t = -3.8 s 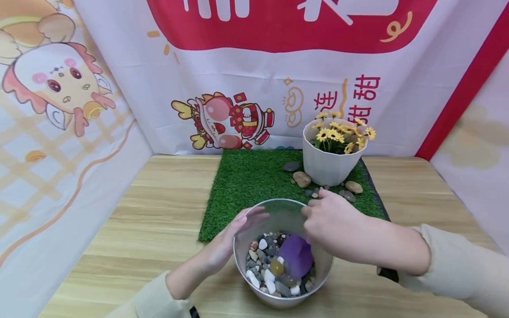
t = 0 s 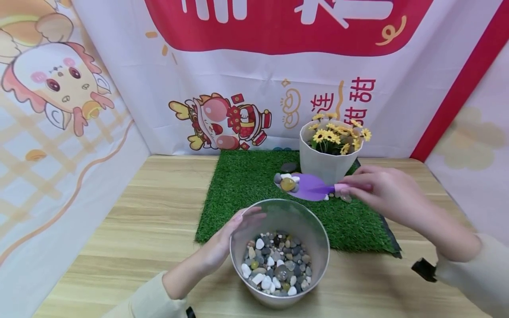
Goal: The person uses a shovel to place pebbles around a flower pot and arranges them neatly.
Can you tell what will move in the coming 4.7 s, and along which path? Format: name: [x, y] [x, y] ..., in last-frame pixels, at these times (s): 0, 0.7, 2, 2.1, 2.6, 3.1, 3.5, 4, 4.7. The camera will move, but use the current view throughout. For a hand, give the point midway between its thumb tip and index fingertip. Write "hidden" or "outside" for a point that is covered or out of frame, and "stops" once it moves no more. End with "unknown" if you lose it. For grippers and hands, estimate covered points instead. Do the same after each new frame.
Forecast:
purple plastic shovel: [317, 188] [312, 182] [305, 186] [306, 186] [310, 186] [312, 181] [318, 174] [317, 170] [290, 224]
right hand: [335, 188] [323, 186] [318, 193] [319, 193] [319, 185] [325, 177] [334, 170] [341, 162] [307, 208]

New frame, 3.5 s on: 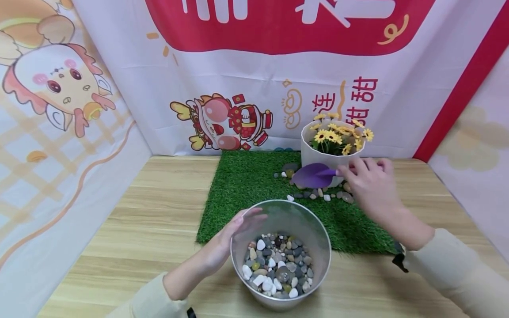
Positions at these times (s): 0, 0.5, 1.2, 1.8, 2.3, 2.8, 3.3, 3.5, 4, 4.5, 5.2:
purple plastic shovel: [320, 175] [319, 171] [292, 226] [289, 246] [295, 257] [296, 265] [291, 267] [290, 267] [284, 240] [282, 244] [286, 233]
right hand: [336, 170] [343, 163] [309, 209] [303, 235] [313, 247] [315, 252] [308, 262] [303, 256] [303, 230] [302, 236] [304, 230]

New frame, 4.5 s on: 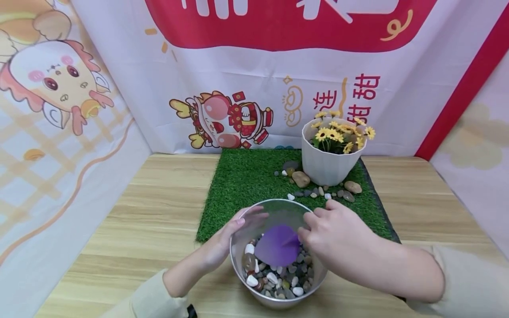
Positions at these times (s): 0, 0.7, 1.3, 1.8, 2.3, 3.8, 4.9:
purple plastic shovel: [282, 244] [287, 233] [272, 240] [274, 245] [277, 245] [277, 226] [274, 226]
right hand: [303, 236] [305, 230] [291, 229] [294, 230] [293, 233] [296, 215] [292, 221]

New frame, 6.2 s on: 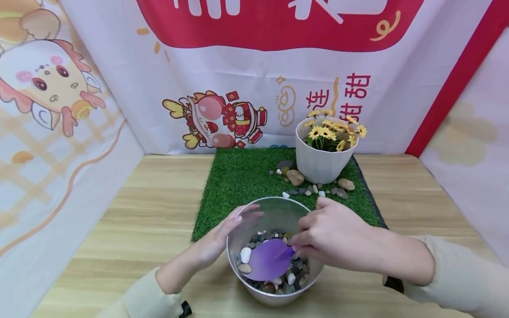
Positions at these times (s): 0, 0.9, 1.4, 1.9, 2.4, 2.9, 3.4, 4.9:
purple plastic shovel: [276, 258] [277, 243] [283, 235] [304, 210] [329, 189] [342, 193] [351, 195] [336, 183]
tan oval pebble: [245, 269] [241, 251] [248, 237] [269, 207] [297, 181] [314, 186] [332, 186] hidden
right hand: [289, 250] [296, 238] [304, 232] [329, 209] [351, 191] [360, 197] [361, 198] [362, 187]

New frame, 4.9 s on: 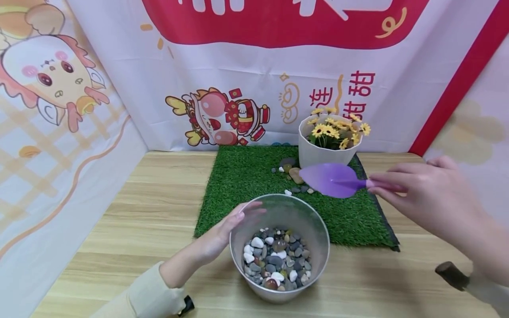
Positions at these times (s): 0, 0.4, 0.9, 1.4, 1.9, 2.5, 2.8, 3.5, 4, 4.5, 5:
purple plastic shovel: [339, 181] [298, 219] [286, 220] [273, 236] [274, 237] [275, 256] [274, 248] [275, 233] [274, 236] [297, 223] [333, 193]
small round whitish pebble: hidden hidden hidden hidden hidden hidden [244, 256] [242, 239] [238, 238] [259, 222] [297, 185]
right hand: [365, 185] [319, 213] [303, 206] [290, 224] [291, 226] [287, 247] [287, 237] [291, 224] [296, 226] [320, 217] [359, 194]

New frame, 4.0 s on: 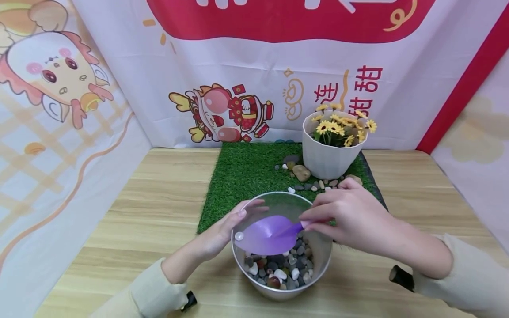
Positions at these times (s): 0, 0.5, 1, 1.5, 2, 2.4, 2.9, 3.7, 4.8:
purple plastic shovel: [276, 235] [300, 222] [337, 192] [354, 198] [365, 203] [366, 204] [350, 183] [292, 214] [295, 243]
small round whitish pebble: [239, 236] [261, 220] [300, 183] [324, 186] [338, 192] [341, 192] hidden hidden hidden
right hand: [298, 225] [323, 216] [364, 193] [375, 199] [378, 204] [381, 206] [370, 182] [314, 193] [307, 228]

